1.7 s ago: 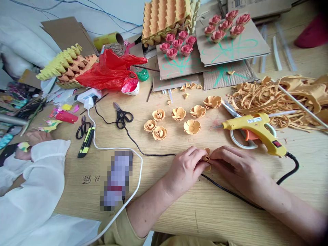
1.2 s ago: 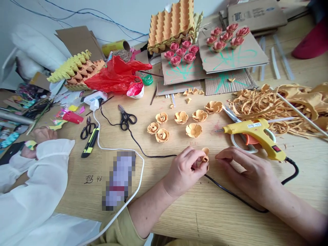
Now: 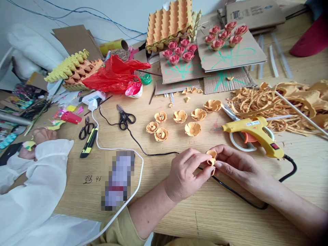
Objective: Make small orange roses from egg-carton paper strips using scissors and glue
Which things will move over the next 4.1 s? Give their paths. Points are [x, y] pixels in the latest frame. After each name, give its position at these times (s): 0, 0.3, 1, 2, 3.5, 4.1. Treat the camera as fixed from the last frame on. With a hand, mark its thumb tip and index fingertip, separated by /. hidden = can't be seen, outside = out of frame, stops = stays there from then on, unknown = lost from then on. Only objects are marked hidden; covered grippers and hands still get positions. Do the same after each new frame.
partly rolled orange paper rose: [211, 161] [211, 161] [213, 159] [217, 166] [193, 147] [191, 149]
yellow hot glue gun: [253, 128] [253, 128] [253, 128] [253, 128] [251, 123] [240, 131]
left hand: [212, 165]/[212, 160] [212, 165]/[212, 160] [212, 167]/[212, 155] [211, 168]/[216, 152] [193, 149]/[195, 145] [198, 150]/[194, 146]
right hand: [214, 161]/[211, 161] [214, 162]/[211, 162] [216, 160]/[212, 159] [220, 162]/[212, 165] [242, 141]/[261, 131] [230, 151]/[247, 133]

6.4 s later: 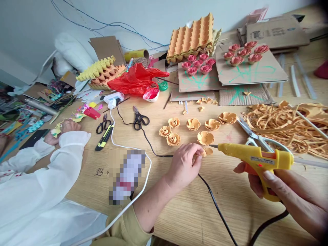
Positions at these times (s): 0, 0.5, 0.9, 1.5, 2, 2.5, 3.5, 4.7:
partly rolled orange paper rose: [204, 152] [202, 151] [201, 153] [198, 156] [199, 156] [199, 156] [199, 156] [200, 154]
yellow hot glue gun: [258, 160] [250, 162] [247, 166] [237, 169] [232, 175] [231, 175] [230, 175] hidden
right hand: [260, 173]/[243, 168] [252, 178]/[237, 170] [250, 183]/[235, 172] [243, 187]/[231, 171] [239, 188]/[228, 162] [239, 187]/[229, 162] [238, 188]/[229, 160] unknown

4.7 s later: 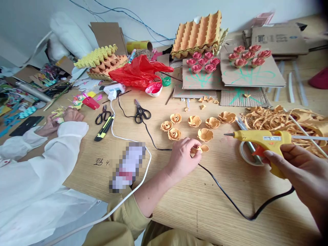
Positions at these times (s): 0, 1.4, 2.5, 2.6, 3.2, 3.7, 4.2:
partly rolled orange paper rose: [199, 149] [204, 159] [209, 161] [209, 161] [211, 164] stops
left hand: [197, 151]/[200, 149] [204, 161]/[205, 163] [208, 164]/[210, 163] [205, 163]/[210, 164] [206, 164]/[211, 166] [206, 164]/[209, 165] [210, 170]/[209, 167]

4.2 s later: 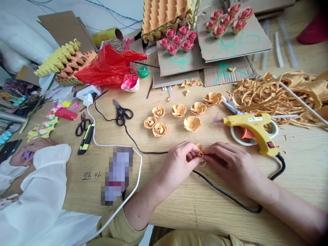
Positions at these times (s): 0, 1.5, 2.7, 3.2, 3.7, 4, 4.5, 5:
left hand: [202, 161]/[200, 159] [198, 157]/[197, 157] [198, 157]/[196, 158] [198, 157]/[195, 158] [200, 156]/[199, 157] [201, 156]/[202, 155] [204, 156]/[207, 152] [204, 156]/[207, 153]
right hand: [206, 157]/[206, 159] [322, 40]/[324, 43] [270, 89]/[271, 88] [314, 72]/[302, 81] unknown

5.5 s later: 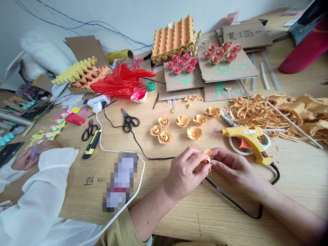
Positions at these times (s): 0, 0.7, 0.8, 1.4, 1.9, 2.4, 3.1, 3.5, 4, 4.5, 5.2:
partly rolled orange paper rose: [207, 160] [207, 159] [207, 159] [207, 158] [206, 159] [208, 159] [209, 158] [210, 161] [210, 168] [234, 205] [224, 159]
left hand: [208, 163]/[210, 161] [206, 162]/[209, 158] [206, 162]/[210, 157] [198, 159]/[202, 155] [194, 152]/[191, 153] [180, 140]/[179, 140] [174, 135]/[168, 138] [188, 142]/[190, 142] [194, 145]/[195, 148] [242, 93]/[227, 114] [216, 142]/[218, 136]
right hand: [210, 160]/[205, 162] [210, 160]/[203, 160] [210, 160]/[205, 162] [210, 159]/[207, 161] [210, 160]/[207, 163] [210, 159]/[208, 162] [211, 158]/[208, 160] [213, 161]/[208, 163] [213, 168]/[206, 168] [240, 205]/[223, 201] [230, 161]/[218, 157]

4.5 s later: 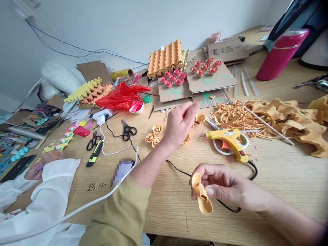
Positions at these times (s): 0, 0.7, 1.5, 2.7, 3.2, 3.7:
partly rolled orange paper rose: [201, 193] [201, 158] [197, 154] [188, 151] stops
yellow hot glue gun: [228, 137] [228, 137] [228, 137] [228, 137] [231, 137] [237, 123]
left hand: [203, 105]/[198, 120] [193, 144]/[198, 139] [198, 159]/[200, 148] [193, 156]/[189, 147] stops
right hand: [204, 191]/[195, 191] [203, 159]/[198, 157] [203, 156]/[197, 151] [225, 142]/[240, 146] [227, 147]/[242, 148] [231, 137]/[234, 140]

